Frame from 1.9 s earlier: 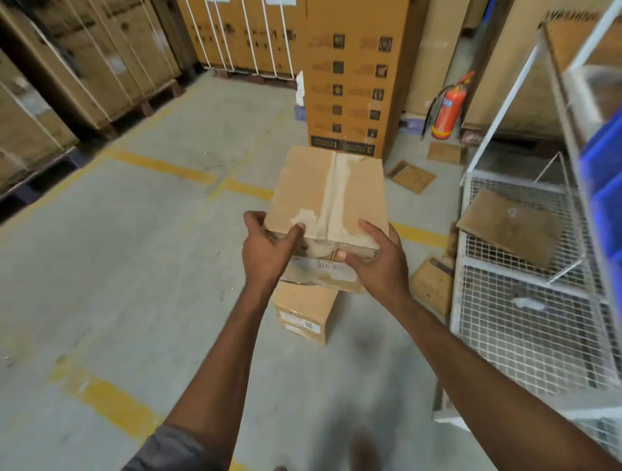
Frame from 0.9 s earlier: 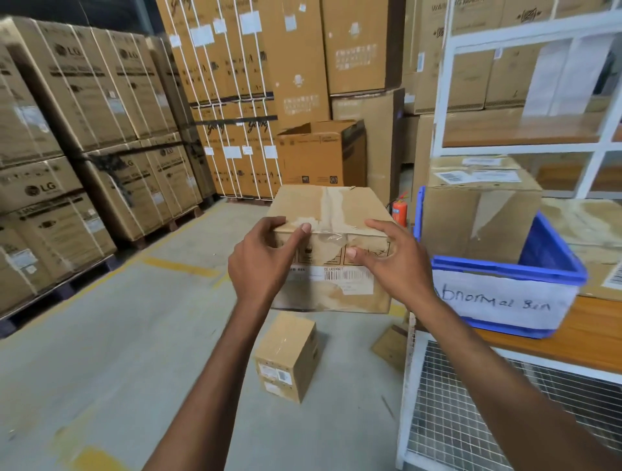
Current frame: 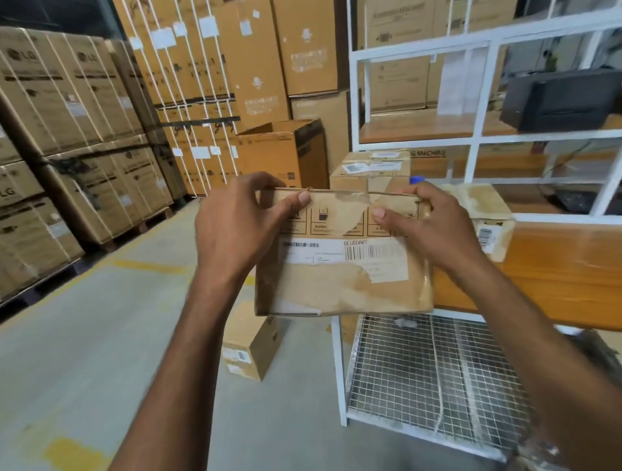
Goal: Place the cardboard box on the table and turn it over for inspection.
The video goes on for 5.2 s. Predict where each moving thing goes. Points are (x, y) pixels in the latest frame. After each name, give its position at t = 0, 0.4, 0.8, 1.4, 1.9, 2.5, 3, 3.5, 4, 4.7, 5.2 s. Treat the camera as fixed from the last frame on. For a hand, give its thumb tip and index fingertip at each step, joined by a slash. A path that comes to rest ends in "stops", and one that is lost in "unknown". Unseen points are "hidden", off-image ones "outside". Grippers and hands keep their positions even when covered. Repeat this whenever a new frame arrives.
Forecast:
taped PICO cardboard box: (342, 253) (467, 264) (588, 260) (539, 257) (499, 261) (496, 260) (487, 267) (485, 271) (491, 258) (528, 265) (518, 219)
left hand: (310, 186)/(283, 182) (421, 193)/(391, 196) (544, 193)/(504, 198) (505, 216)/(484, 215) (477, 277)/(461, 263) (510, 285)/(481, 264) (475, 256)/(463, 252) (470, 237)/(465, 230) (481, 264)/(470, 252) (504, 245)/(496, 234) (519, 209)/(499, 182)
right hand: (374, 209)/(393, 197) (499, 212)/(519, 204) outside (566, 225)/(582, 216) (525, 288)/(543, 270) (511, 290)/(502, 268) (497, 257)/(490, 251) (488, 241)/(487, 230) (511, 267)/(508, 260) (554, 240)/(560, 240) (544, 175)/(558, 172)

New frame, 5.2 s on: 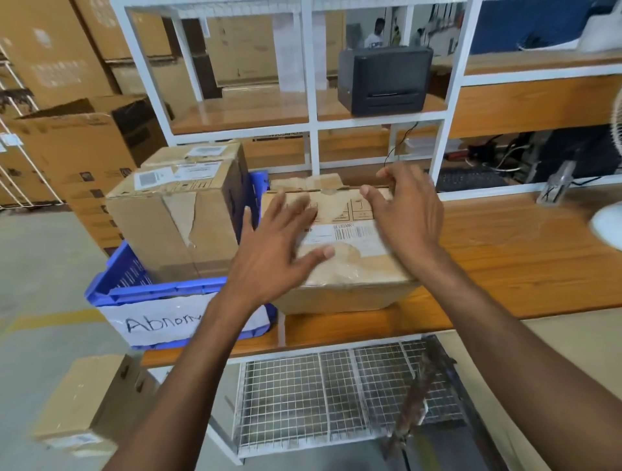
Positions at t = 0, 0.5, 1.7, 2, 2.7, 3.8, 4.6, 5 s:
taped PICO cardboard box: (342, 251) (332, 245) (336, 241) (344, 267) (351, 322) (353, 326) (349, 315) (348, 304)
left hand: (336, 246)/(315, 201) (336, 273)/(312, 200) (305, 264)/(287, 235) (307, 214)/(284, 190) (328, 264)/(318, 246) (354, 401)/(336, 306) (352, 363)/(343, 313) (338, 352)/(336, 335)
right hand: (364, 187)/(378, 180) (338, 236)/(351, 197) (364, 260)/(384, 227) (378, 216)/(398, 187) (355, 258)/(351, 244) (355, 294)/(351, 271) (359, 357)/(361, 308) (376, 348)/(379, 329)

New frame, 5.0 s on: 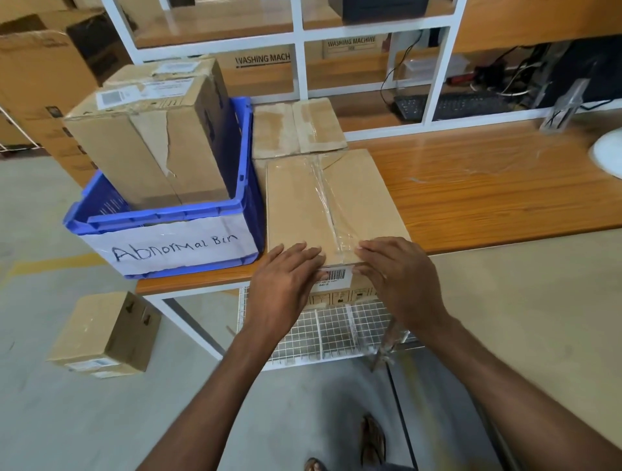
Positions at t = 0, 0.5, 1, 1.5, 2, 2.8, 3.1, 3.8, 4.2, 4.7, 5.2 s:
taped PICO cardboard box: (332, 225) (333, 224) (338, 183) (340, 181) (349, 201) (337, 196) (333, 198) (321, 205) (322, 199) (329, 194) (335, 200)
left hand: (322, 270)/(320, 255) (312, 253)/(279, 225) (324, 152)/(256, 116) (318, 232)/(275, 122) (317, 206)/(299, 135) (329, 192)/(283, 142) (385, 187)/(303, 137) (298, 114)/(253, 95) (314, 159)/(271, 136) (321, 205)/(279, 169) (320, 183)/(295, 156)
right hand: (359, 266)/(362, 249) (362, 251)/(384, 222) (356, 147)/(413, 105) (353, 203)/(400, 117) (377, 193)/(381, 131) (420, 165)/(401, 118) (397, 183)/(393, 135) (344, 106)/(373, 82) (334, 158)/(360, 134) (338, 191)/(368, 159) (349, 184)/(372, 169)

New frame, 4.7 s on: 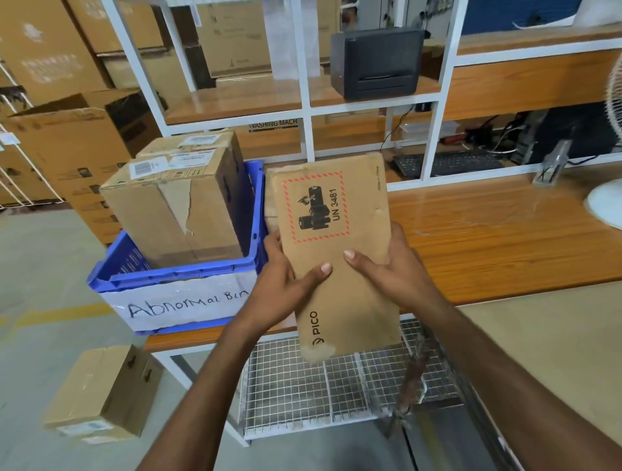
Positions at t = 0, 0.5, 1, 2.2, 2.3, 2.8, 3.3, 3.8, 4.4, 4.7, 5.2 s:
taped PICO cardboard box: (337, 254) (343, 259) (354, 217) (346, 203) (348, 202) (369, 212) (378, 269) (350, 234) (363, 229) (359, 236) (358, 247)
left hand: (330, 266)/(290, 232) (328, 244)/(305, 219) (334, 221)/(297, 178) (347, 278)/(300, 198) (344, 290)/(307, 196) (349, 231)/(330, 187) (364, 210)/(313, 163) (331, 200)/(306, 172) (343, 255)/(292, 179) (348, 232)/(307, 182) (351, 254)/(311, 203)
right hand: (346, 252)/(372, 221) (356, 244)/(376, 229) (370, 209)/(398, 179) (372, 254)/(385, 197) (377, 265)/(374, 209) (394, 226)/(402, 178) (397, 181)/(413, 168) (358, 202)/(384, 179) (377, 229)/(393, 195) (371, 229)/(396, 189) (372, 250)/(392, 196)

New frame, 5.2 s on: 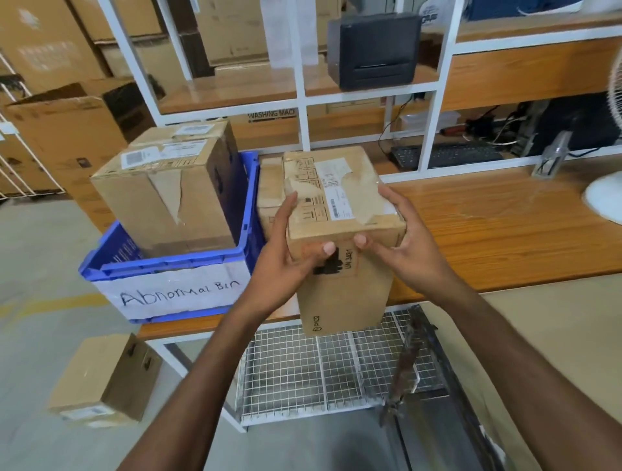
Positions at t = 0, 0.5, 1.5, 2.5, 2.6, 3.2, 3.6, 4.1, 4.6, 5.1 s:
taped PICO cardboard box: (342, 238) (351, 261) (327, 226) (326, 221) (328, 227) (349, 214) (320, 217) (326, 249) (340, 275) (345, 279)
left hand: (333, 244)/(296, 194) (326, 160)/(292, 154) (318, 205)/(280, 166) (322, 305)/(296, 237) (326, 324)/(301, 244) (368, 308)/(339, 231) (285, 248)/(288, 249) (298, 271)/(267, 247) (309, 281)/(288, 262) (325, 294)/(303, 268)
right hand: (354, 241)/(377, 187) (353, 156)/(382, 150) (328, 192)/(352, 167) (343, 291)/(364, 230) (346, 303)/(366, 239) (407, 264)/(397, 244) (346, 262)/(353, 213) (312, 290)/(340, 237) (372, 265)/(398, 241) (384, 263)/(391, 258)

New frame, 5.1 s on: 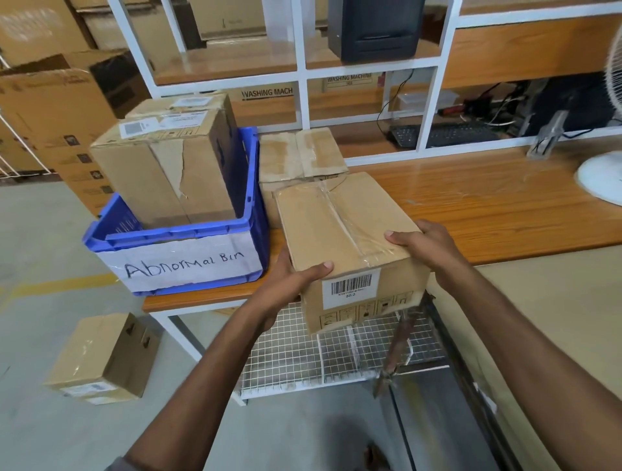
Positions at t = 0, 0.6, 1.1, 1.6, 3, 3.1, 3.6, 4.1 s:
taped PICO cardboard box: (350, 248) (352, 182) (333, 203) (336, 204) (351, 154) (332, 138) (304, 104) (300, 118)
left hand: (332, 260)/(309, 237) (326, 271)/(285, 202) (244, 187)/(302, 217) (290, 175)/(282, 176) (307, 222)/(282, 154) (298, 197)/(272, 133) (279, 145)/(259, 106) (277, 144)/(261, 111)
right hand: (388, 232)/(394, 228) (392, 246)/(423, 194) (390, 256)/(401, 221) (382, 136)/(367, 153) (378, 210)/(416, 132) (361, 185)/(401, 110) (332, 135)/(350, 90) (324, 136)/(338, 99)

